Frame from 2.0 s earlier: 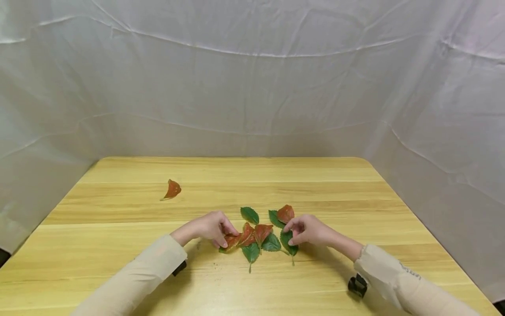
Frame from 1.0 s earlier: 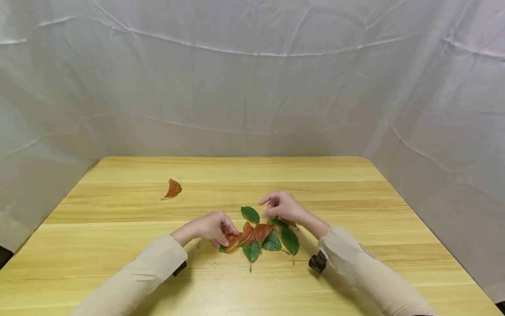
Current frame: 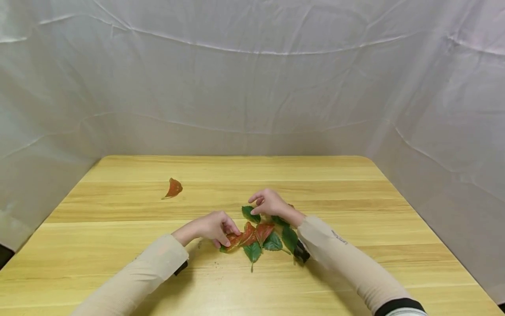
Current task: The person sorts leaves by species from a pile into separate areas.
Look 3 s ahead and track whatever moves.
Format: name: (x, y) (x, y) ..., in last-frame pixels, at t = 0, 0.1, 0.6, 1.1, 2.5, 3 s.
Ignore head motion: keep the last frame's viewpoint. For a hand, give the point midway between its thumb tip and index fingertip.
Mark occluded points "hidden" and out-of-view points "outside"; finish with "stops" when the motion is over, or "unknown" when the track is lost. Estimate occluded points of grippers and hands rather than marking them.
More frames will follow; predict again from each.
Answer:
small green leaf: (250, 213) (250, 213) (249, 213) (251, 210) (272, 189) (274, 188)
right hand: (251, 208) (250, 209) (251, 211) (252, 206) (276, 186) (279, 187)

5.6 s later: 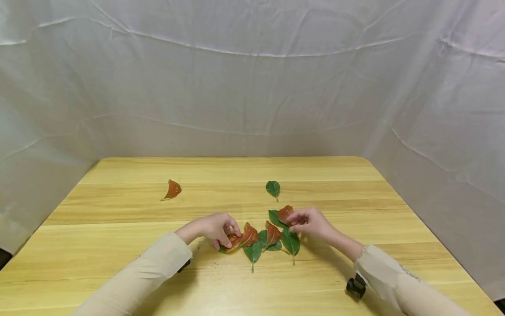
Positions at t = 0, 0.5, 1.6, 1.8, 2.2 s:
left hand: (237, 243) (237, 243) (253, 218) (258, 213) (266, 209)
right hand: (291, 225) (292, 237) (293, 242) stops

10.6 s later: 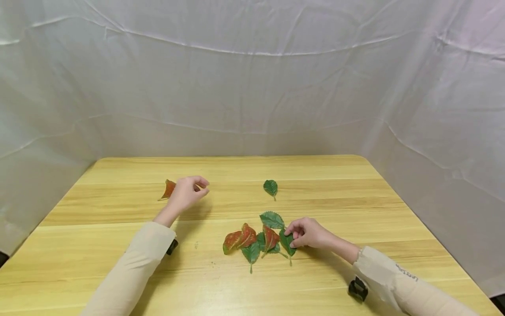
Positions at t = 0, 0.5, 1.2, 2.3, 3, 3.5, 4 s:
left hand: (210, 188) (223, 201) (234, 221) (241, 241) stops
right hand: (290, 241) (290, 241) (289, 241) (289, 241) (286, 226) (281, 219) (278, 221)

